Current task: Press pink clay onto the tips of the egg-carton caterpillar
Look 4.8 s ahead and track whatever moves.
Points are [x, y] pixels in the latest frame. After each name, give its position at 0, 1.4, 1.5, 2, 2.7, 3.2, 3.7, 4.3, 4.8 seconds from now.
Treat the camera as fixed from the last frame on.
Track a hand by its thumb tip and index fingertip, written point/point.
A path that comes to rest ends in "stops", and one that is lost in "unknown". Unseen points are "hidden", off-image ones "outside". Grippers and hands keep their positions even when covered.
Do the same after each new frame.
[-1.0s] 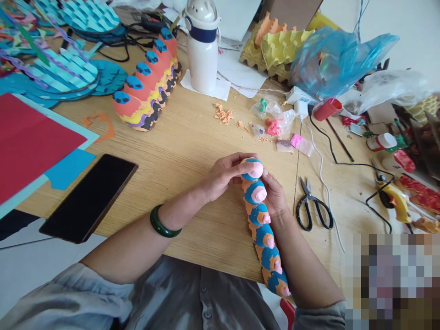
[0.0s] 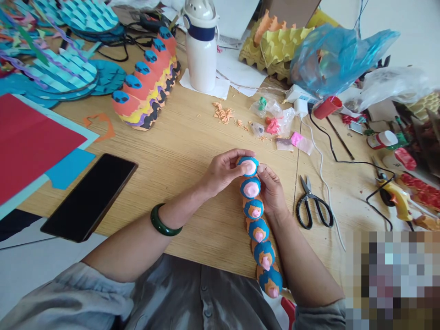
left hand: [256, 165]/[254, 157] [257, 167]/[252, 158] [257, 165]/[253, 158] [258, 168]/[254, 157] [250, 153]/[254, 158] [257, 163]/[254, 156] [252, 154]/[259, 159] [253, 161]/[258, 161] [252, 165]/[249, 148]
right hand: [258, 165]/[256, 172] [257, 166]/[257, 176] [258, 165]/[257, 174] [258, 164]/[255, 173] [257, 165]/[255, 172] [258, 166]/[255, 174] [260, 167]/[257, 175] [254, 170]/[254, 175] [249, 168]/[249, 174]

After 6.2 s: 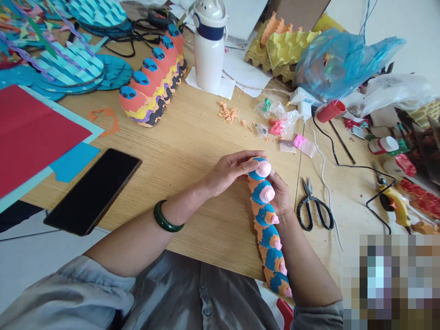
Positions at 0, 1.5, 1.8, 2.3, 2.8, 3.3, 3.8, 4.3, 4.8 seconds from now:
left hand: [261, 160]/[266, 154] [258, 160]/[263, 161] [261, 164]/[263, 161] [256, 163]/[264, 153] [259, 166]/[263, 154] [259, 168]/[265, 155] [260, 167]/[266, 156] [257, 166]/[262, 157] [258, 169]/[260, 159]

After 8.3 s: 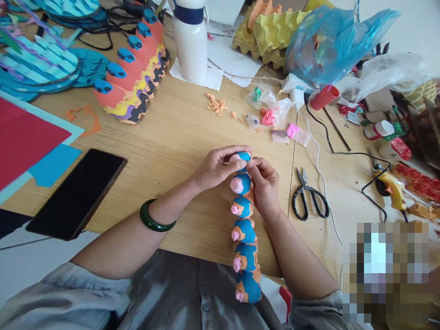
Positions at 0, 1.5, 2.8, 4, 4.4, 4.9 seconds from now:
blue and orange egg-carton caterpillar with pink tips: [244, 219] [256, 217] [254, 219] [252, 209] [244, 196] [234, 172]
left hand: [249, 162]/[254, 149] [247, 157]/[254, 147] [248, 155]/[254, 149] [260, 169]/[252, 177] [253, 158]/[250, 163] [230, 128]/[232, 139]
right hand: [247, 160]/[246, 167] [254, 156]/[253, 168] [251, 156]/[250, 167] [268, 149]/[263, 163] [267, 150]/[259, 151] [246, 155]/[237, 166]

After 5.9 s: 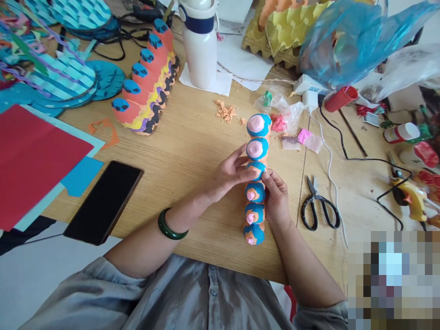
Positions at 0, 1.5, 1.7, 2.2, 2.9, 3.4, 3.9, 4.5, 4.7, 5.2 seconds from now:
left hand: [261, 172]/[260, 149] [261, 172]/[261, 154] [259, 168]/[263, 154] [263, 172]/[259, 153] [264, 175]/[260, 158] [266, 178]/[256, 156] [261, 172]/[256, 157] [261, 172]/[256, 161] stops

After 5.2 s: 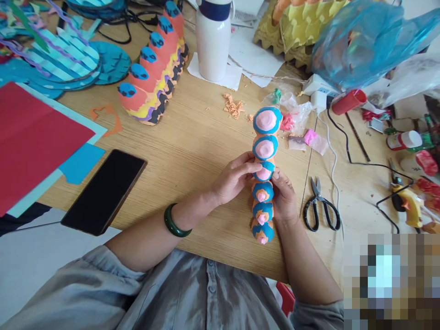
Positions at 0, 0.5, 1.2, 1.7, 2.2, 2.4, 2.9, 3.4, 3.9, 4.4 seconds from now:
left hand: [264, 164]/[264, 161] [264, 171]/[263, 162] [266, 167]/[267, 163] [269, 169]/[272, 158] [271, 174]/[266, 146] [271, 176]/[262, 145] [265, 154]/[263, 153] [270, 169]/[259, 157] [272, 173]/[262, 153] [272, 168]/[265, 156]

